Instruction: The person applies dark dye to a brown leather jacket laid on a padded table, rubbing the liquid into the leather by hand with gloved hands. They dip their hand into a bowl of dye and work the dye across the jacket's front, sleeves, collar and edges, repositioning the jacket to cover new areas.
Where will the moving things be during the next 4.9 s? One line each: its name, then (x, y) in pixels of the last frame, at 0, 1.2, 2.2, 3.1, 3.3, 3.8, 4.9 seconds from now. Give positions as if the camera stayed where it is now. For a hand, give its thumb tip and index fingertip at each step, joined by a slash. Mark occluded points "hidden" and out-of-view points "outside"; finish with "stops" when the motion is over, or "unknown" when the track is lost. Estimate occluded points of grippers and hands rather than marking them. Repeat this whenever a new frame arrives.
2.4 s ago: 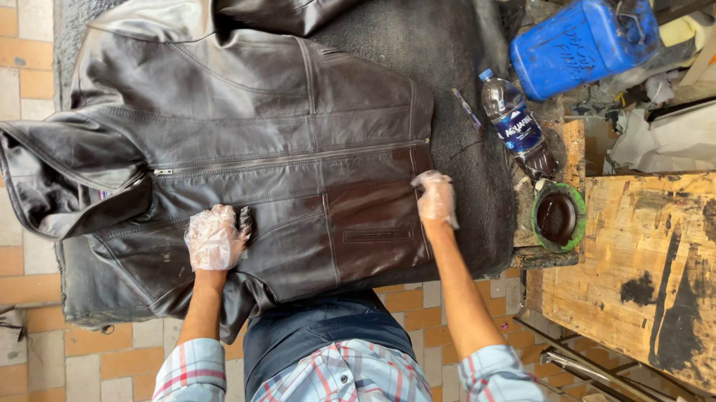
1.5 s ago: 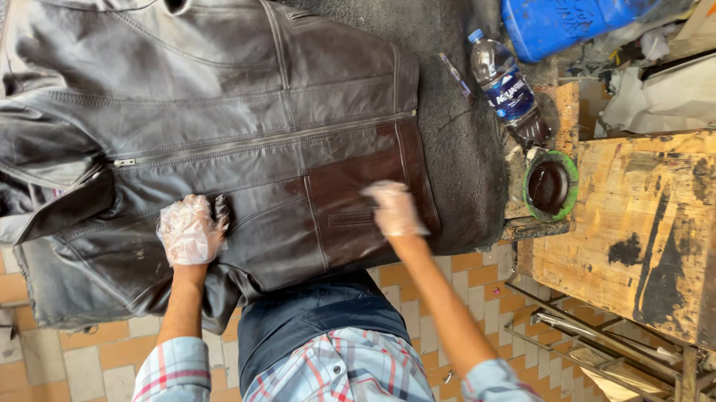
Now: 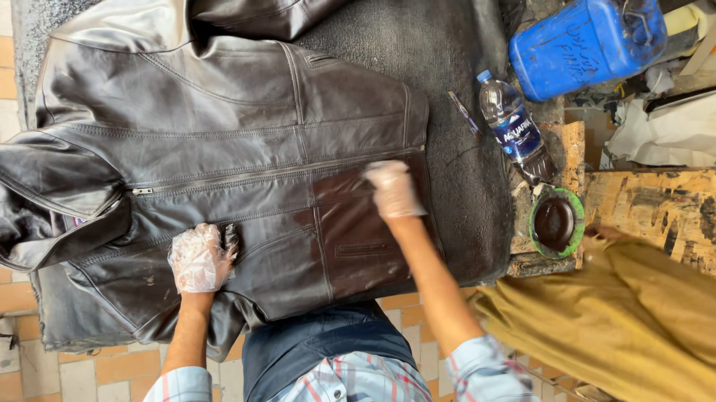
brown leather hooded jacket: (248, 175) (248, 175) (243, 176) (232, 178) (231, 179) (240, 176) (261, 173)
small dark dye sponge: (377, 175) (329, 172) (180, 202) (169, 192) (205, 205) (185, 240) (141, 246)
left hand: (234, 247)/(214, 234) (239, 243)/(221, 236) (109, 213)/(81, 203) (121, 203)/(102, 221) (121, 202)/(102, 219) (124, 200)/(108, 207) (128, 170)/(134, 167)
right hand: (381, 179)/(366, 172) (334, 177)/(316, 174) (201, 206)/(173, 196) (185, 202)/(169, 189) (207, 209)/(191, 198) (191, 243)/(168, 233) (145, 257)/(133, 245)

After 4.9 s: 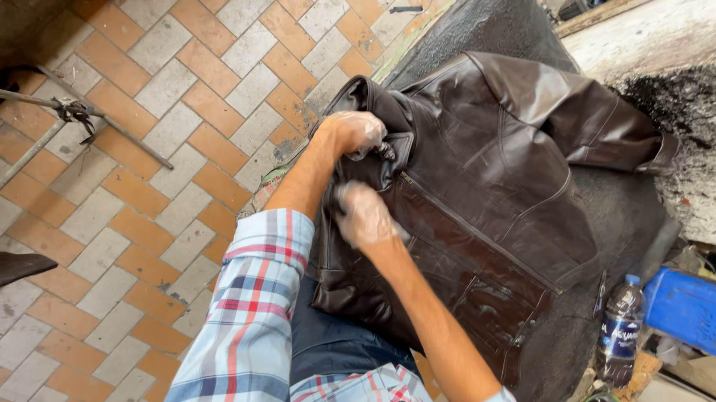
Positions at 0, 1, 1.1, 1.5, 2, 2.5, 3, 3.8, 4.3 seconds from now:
brown leather hooded jacket: (463, 226) (466, 223) (467, 222) (471, 229) (473, 229) (470, 222) (464, 222) (453, 214) (445, 210)
small dark dye sponge: (341, 201) (344, 216) (339, 248) (423, 303) (340, 254) (337, 248) (384, 285) (389, 331) (400, 311)
left hand: (378, 144)/(378, 143) (376, 140)/(376, 140) (376, 136)/(375, 137) (373, 138)/(365, 129) (317, 275)/(305, 272) (306, 265)/(297, 264) (300, 268)/(293, 266) (288, 265)/(275, 262) (279, 255)/(264, 254)
right hand: (335, 210)/(339, 197) (337, 226)/(338, 216) (333, 255)/(337, 237) (405, 301)/(414, 289) (349, 269)/(341, 253) (345, 257)/(336, 245) (384, 295)/(389, 282) (392, 346)/(399, 332) (401, 324)/(405, 309)

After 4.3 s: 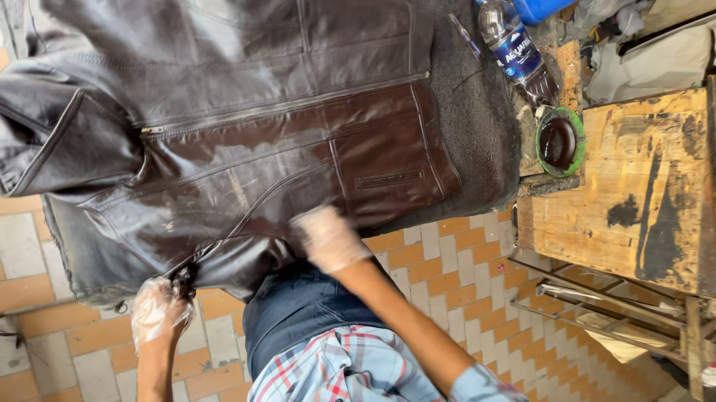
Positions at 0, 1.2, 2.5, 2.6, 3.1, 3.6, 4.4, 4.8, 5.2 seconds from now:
brown leather hooded jacket: (268, 109) (224, 119) (284, 110) (282, 110) (281, 104) stops
small dark dye sponge: (302, 227) (545, 158) (189, 215) (235, 191) (188, 199) (167, 194) (175, 207) (210, 226) (230, 222)
left hand: (182, 283)/(171, 294) (186, 288)/(172, 293) (172, 275)/(162, 270) (177, 275)/(162, 271) (182, 268)/(164, 265) (179, 260)/(171, 255) (177, 258)/(167, 255) (177, 257)/(173, 252) (175, 266)/(168, 260)
right hand: (315, 234)/(304, 222) (548, 147)/(555, 140) (228, 209)/(202, 203) (254, 193)/(232, 188) (217, 203)/(191, 193) (184, 199)/(160, 190) (186, 208)/(168, 204) (218, 224)/(196, 219) (251, 219)/(225, 213)

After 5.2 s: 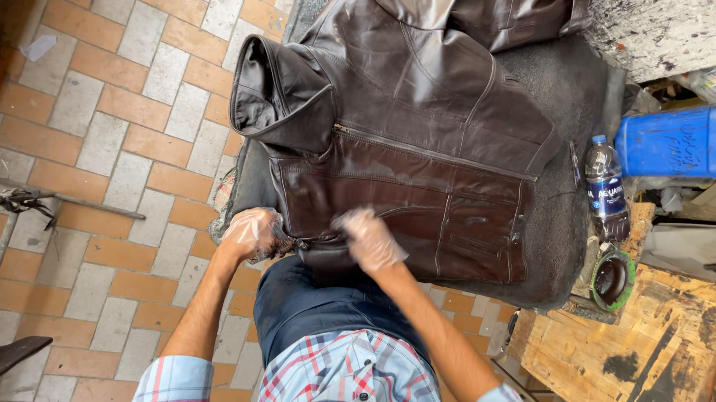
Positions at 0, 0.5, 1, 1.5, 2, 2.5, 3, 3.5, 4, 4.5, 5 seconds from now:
brown leather hooded jacket: (421, 151) (419, 151) (418, 152) (412, 154) (412, 155) (411, 153) (413, 152) (404, 151) (394, 151) (402, 155) (413, 154)
small dark dye sponge: (342, 224) (404, 205) (451, 206) (430, 239) (443, 254) (426, 275) (459, 250) (418, 197) (421, 178) (462, 184) (420, 181)
left hand: (273, 237)/(268, 228) (269, 239)/(267, 230) (282, 245)/(265, 239) (262, 241)/(257, 235) (276, 248)/(262, 242) (276, 250)/(259, 243) (278, 248)/(265, 245) (270, 245)/(254, 237) (259, 245)/(243, 240) (263, 245)/(252, 243) (276, 244)/(261, 239)
right hand: (358, 229)/(344, 215) (404, 213)/(389, 204) (451, 212)/(439, 200) (424, 246)/(421, 230) (435, 257)/(438, 247) (420, 279)/(423, 271) (455, 255)/(462, 242) (427, 207)/(415, 195) (439, 189)/(431, 176) (465, 197)/(455, 184) (425, 185)/(413, 176)

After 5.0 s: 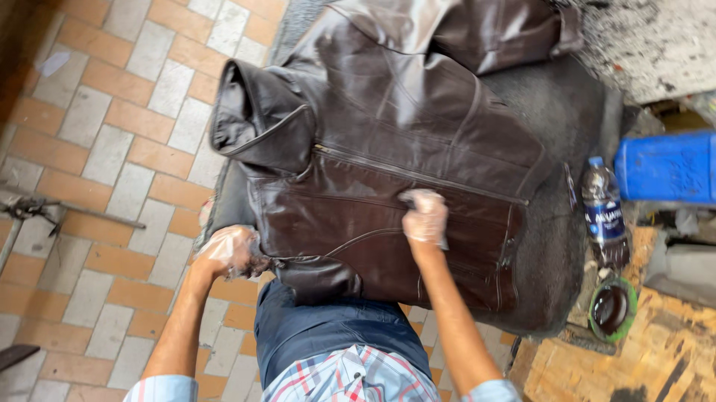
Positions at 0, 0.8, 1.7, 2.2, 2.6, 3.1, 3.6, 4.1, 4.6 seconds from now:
small dark dye sponge: (408, 200) (316, 178) (315, 221) (332, 250) (327, 251) (293, 244) (403, 221) (418, 258) (398, 277)
left hand: (262, 259)/(248, 254) (258, 252)/(255, 244) (260, 250)/(261, 240) (265, 256)/(253, 245) (254, 252)/(253, 243) (267, 256)/(251, 242) (266, 258)/(253, 241) (267, 259)/(254, 255) (251, 251)/(249, 250)
right hand: (413, 205)/(401, 195) (328, 183)/(314, 170) (311, 228)/(299, 220) (339, 260)/(324, 252) (331, 255)/(317, 250) (293, 252)/(282, 244) (398, 228)/(389, 216) (408, 263)/(411, 254) (392, 289)/(398, 277)

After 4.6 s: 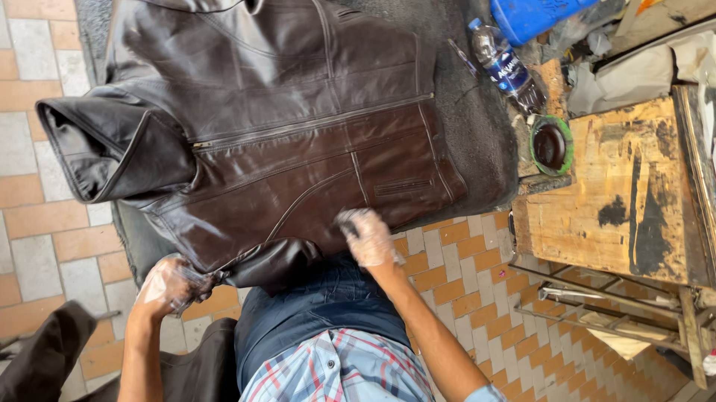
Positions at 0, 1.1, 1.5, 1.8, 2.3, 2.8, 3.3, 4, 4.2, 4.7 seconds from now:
small dark dye sponge: (348, 224) (416, 202) (410, 205) (407, 204) (393, 203) (398, 203) (395, 201) (388, 193) (391, 196) (394, 201)
left hand: (201, 277)/(199, 277) (338, 210)/(334, 193) (377, 194)/(386, 182) (381, 193)/(380, 187) (370, 195)/(384, 175) (378, 195)/(388, 181) (375, 192)/(386, 182) (372, 190)/(381, 172) (368, 197)/(380, 181) (362, 190)/(377, 175)
right hand: (349, 238)/(348, 223) (415, 207)/(416, 197) (408, 212)/(413, 200) (403, 213)/(413, 199) (399, 218)/(396, 218) (402, 217)/(399, 208) (401, 215)/(398, 207) (396, 223)/(388, 210) (395, 223)/(395, 206) (391, 230)/(398, 211)

